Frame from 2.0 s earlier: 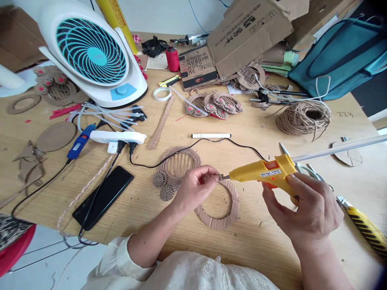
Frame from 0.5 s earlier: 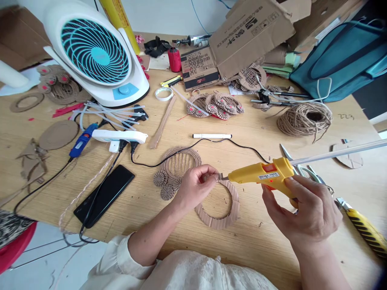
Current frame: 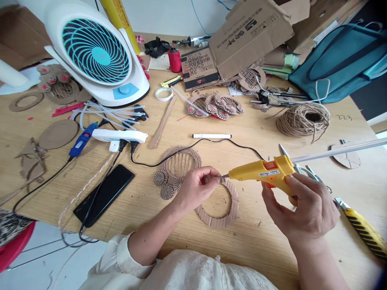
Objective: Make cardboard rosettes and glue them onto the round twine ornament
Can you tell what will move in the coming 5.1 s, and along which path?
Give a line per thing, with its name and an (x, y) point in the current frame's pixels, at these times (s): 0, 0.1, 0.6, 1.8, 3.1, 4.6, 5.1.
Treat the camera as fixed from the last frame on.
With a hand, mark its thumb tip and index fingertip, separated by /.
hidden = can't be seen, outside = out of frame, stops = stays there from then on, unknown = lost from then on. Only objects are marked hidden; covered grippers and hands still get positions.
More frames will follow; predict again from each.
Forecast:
yellow hot glue gun: (270, 171) (270, 171) (269, 173) (271, 164) (256, 160) stops
small corrugated cardboard rosette strip: (221, 180) (221, 180) (220, 177) (221, 178) (227, 182) (229, 196) (229, 197)
left hand: (220, 179)/(222, 183) (220, 179)/(222, 183) (219, 177)/(220, 181) (221, 178)/(221, 183) (226, 179)/(225, 176) (225, 188)/(227, 198) (227, 189)/(227, 199)
right hand: (264, 185)/(286, 175) (265, 186)/(285, 176) (264, 186)/(284, 177) (263, 178)/(284, 165) (235, 185)/(233, 181) (232, 194)/(234, 196) (230, 195)/(233, 196)

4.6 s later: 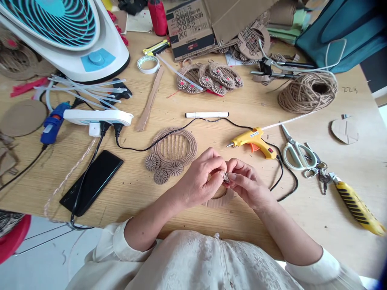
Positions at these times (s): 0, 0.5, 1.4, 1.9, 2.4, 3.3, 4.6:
left hand: (221, 170)/(223, 179) (224, 170)/(224, 180) (224, 171)/(227, 180) (221, 173)/(225, 178) (225, 175)/(226, 179) (225, 173)/(227, 178) (231, 175)/(228, 178)
right hand: (228, 175)/(230, 176) (227, 176)/(230, 177) (224, 177)/(229, 178) (231, 171)/(230, 172) (232, 171)/(232, 170) (233, 172)/(232, 169) (234, 173)/(234, 171)

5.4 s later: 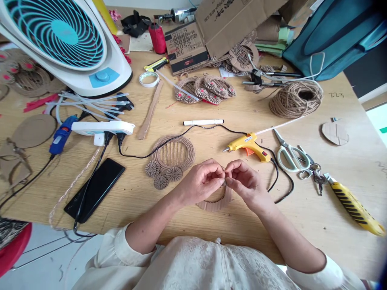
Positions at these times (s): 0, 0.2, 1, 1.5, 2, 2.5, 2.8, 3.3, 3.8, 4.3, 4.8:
yellow hot glue gun: (248, 143) (248, 143) (248, 143) (248, 143) (248, 143) (248, 143) (248, 142) (252, 144) (259, 149) (259, 151) (260, 153)
small corrugated cardboard rosette strip: (226, 176) (226, 175) (224, 174) (226, 177) (225, 176) (229, 177) (224, 171) (220, 171) (215, 168) stops
left hand: (224, 180)/(222, 185) (223, 179)/(224, 184) (218, 181)/(224, 183) (222, 179)/(225, 182) (221, 180)/(224, 185) (228, 178)/(227, 179) (226, 172)/(222, 174) (222, 171)/(218, 175) (213, 171)/(213, 175) stops
right hand: (225, 177)/(227, 173) (226, 178)/(228, 172) (227, 175)/(227, 170) (229, 174)/(228, 169) (228, 176)/(226, 170) (242, 165)/(242, 161) (246, 155)/(257, 145) (247, 156)/(257, 149) (251, 166)/(269, 147) (252, 167)/(271, 150) (253, 167)/(273, 151)

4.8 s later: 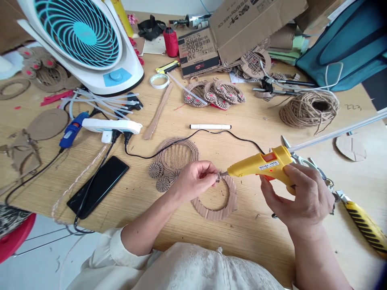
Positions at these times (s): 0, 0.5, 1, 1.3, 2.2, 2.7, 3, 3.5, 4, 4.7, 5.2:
yellow hot glue gun: (269, 164) (269, 164) (268, 165) (268, 165) (268, 165) (269, 165) (268, 165) (268, 166) (269, 165) (260, 150) (259, 150)
right hand: (261, 178)/(284, 164) (262, 178)/(286, 164) (262, 178)/(283, 166) (262, 178)/(284, 167) (263, 178)/(286, 166) (263, 179)/(285, 166) (263, 179)/(284, 166) (263, 179)/(284, 166) (263, 180)/(285, 166) (254, 164)/(268, 156) (251, 163)/(263, 156)

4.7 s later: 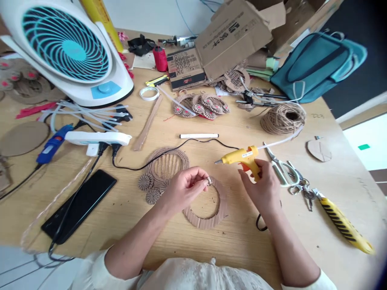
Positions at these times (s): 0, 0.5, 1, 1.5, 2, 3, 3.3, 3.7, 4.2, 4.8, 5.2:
small corrugated cardboard rosette strip: (209, 181) (211, 181) (213, 178) (215, 184) (218, 187) (216, 195) (217, 198) (216, 200) (217, 201) (217, 199) (217, 195)
left hand: (211, 181)/(209, 185) (212, 181)/(209, 183) (213, 179)/(209, 179) (216, 181)/(213, 181) (217, 185)/(216, 189) (210, 188)/(211, 196) (211, 191)/(212, 200) (211, 195)/(212, 204) (211, 197)/(213, 207) (212, 195)/(213, 204) (212, 199)/(216, 202)
right hand: (242, 170)/(253, 162) (239, 169)/(249, 162) (233, 183)/(231, 172) (220, 188)/(217, 184) (224, 189)/(224, 189) (221, 196)/(221, 197) (219, 199)/(222, 200) (216, 202)/(222, 203) (213, 202)/(220, 202) (214, 202)/(223, 199) (215, 200)/(224, 195)

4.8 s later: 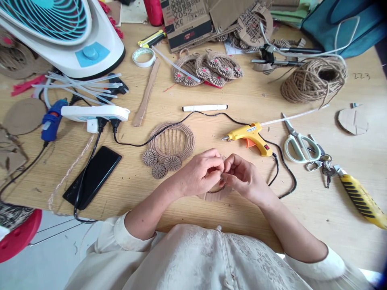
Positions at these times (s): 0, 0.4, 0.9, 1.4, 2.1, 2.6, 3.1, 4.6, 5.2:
small corrugated cardboard rosette strip: (223, 174) (223, 170) (221, 168) (224, 167) (223, 166) (225, 166) (227, 166) (214, 149) (208, 151)
scissors with pale green handles: (298, 143) (298, 143) (298, 143) (298, 143) (298, 143) (298, 143) (298, 143) (299, 146) (302, 152)
left hand: (217, 171)/(218, 179) (217, 174)/(221, 177) (218, 173)/(221, 175) (219, 165)/(220, 171) (218, 164)/(221, 172) (220, 164)/(222, 171) (224, 165)/(225, 167) (214, 150)/(211, 149) (205, 149)/(202, 151)
right hand: (219, 177)/(228, 174) (220, 175)/(230, 170) (222, 170)/(229, 168) (224, 167)/(231, 166) (224, 167)/(231, 167) (226, 166)/(231, 165) (233, 161)/(232, 163) (291, 152)/(300, 156) (301, 161)/(305, 157)

